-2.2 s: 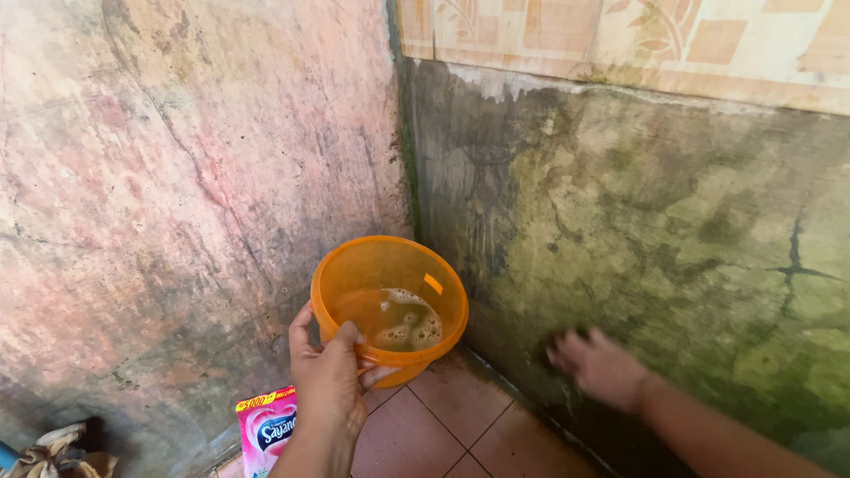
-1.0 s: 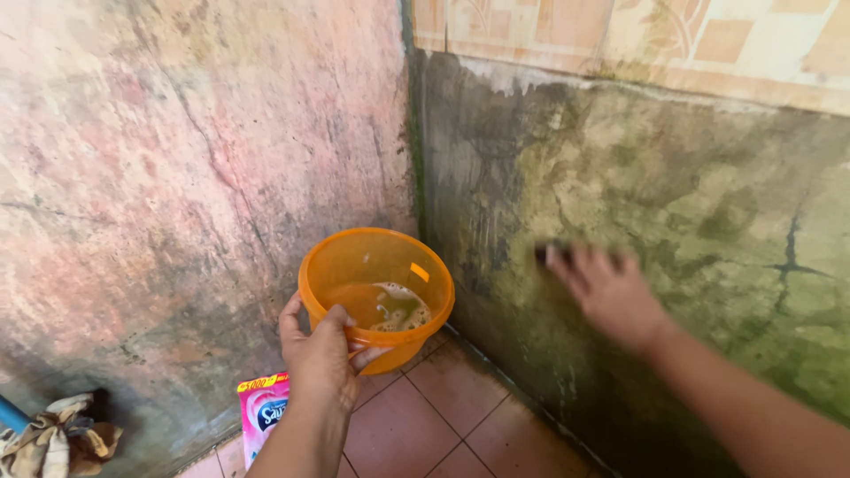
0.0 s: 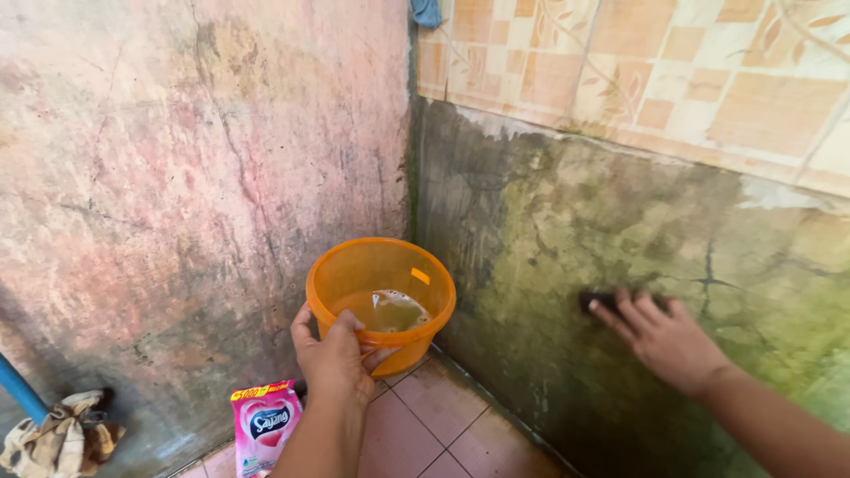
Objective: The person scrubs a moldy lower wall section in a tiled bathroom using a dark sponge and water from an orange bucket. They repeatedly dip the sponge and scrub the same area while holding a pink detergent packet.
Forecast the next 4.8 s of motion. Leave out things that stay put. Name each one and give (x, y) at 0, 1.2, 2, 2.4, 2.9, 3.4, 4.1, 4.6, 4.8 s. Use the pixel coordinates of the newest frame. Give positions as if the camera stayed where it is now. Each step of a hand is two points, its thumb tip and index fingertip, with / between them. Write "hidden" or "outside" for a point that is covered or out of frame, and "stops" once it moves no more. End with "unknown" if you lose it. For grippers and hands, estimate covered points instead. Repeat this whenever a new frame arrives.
orange plastic bucket: (381, 303) (431, 314) (512, 326) (505, 330) (461, 320) (459, 316) (458, 310) (454, 311) (452, 306)
dark scrubbing sponge: (614, 303) (707, 248) (512, 353) (579, 241) (616, 346) (633, 291) (646, 289) (689, 217) (621, 245)
left hand: (355, 320)/(316, 302) (394, 324)/(365, 305) (475, 343)/(455, 293) (469, 336)/(447, 308) (427, 325)/(402, 299) (422, 323)/(395, 299) (422, 316)/(396, 290) (417, 315)/(393, 293) (414, 314)/(388, 293)
right hand: (645, 333)/(595, 299) (759, 294)/(697, 244) (542, 368)/(512, 326) (602, 275)/(580, 237) (663, 370)/(600, 345) (701, 342)/(630, 296) (720, 346)/(641, 297) (732, 271)/(680, 218) (670, 293)/(617, 249)

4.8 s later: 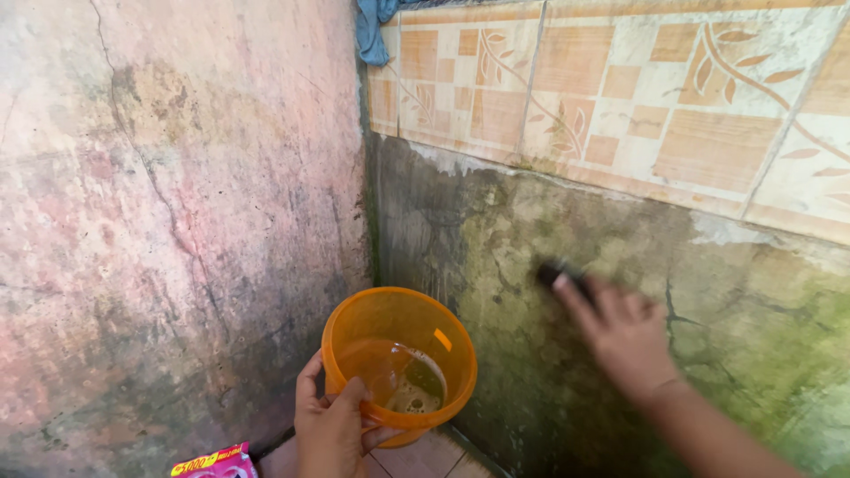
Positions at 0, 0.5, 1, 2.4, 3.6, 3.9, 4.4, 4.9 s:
orange plastic bucket: (400, 361) (386, 356) (374, 359) (349, 355) (356, 357) (364, 352) (386, 364) (412, 366)
dark scrubbing sponge: (566, 281) (561, 221) (511, 317) (485, 342) (503, 313) (539, 355) (577, 392) (630, 283)
left hand: (358, 375)/(330, 352) (345, 371)/(316, 350) (337, 366)/(309, 350) (313, 371)/(277, 353) (318, 374)/(286, 351) (323, 365)/(293, 341) (345, 379)/(314, 349) (371, 387)/(336, 347)
right hand: (616, 326)/(562, 286) (606, 284)/(545, 227) (558, 339)/(497, 310) (511, 356)/(466, 335) (554, 341)/(497, 315) (573, 375)/(518, 357) (612, 416)/(553, 392) (684, 332)/(620, 282)

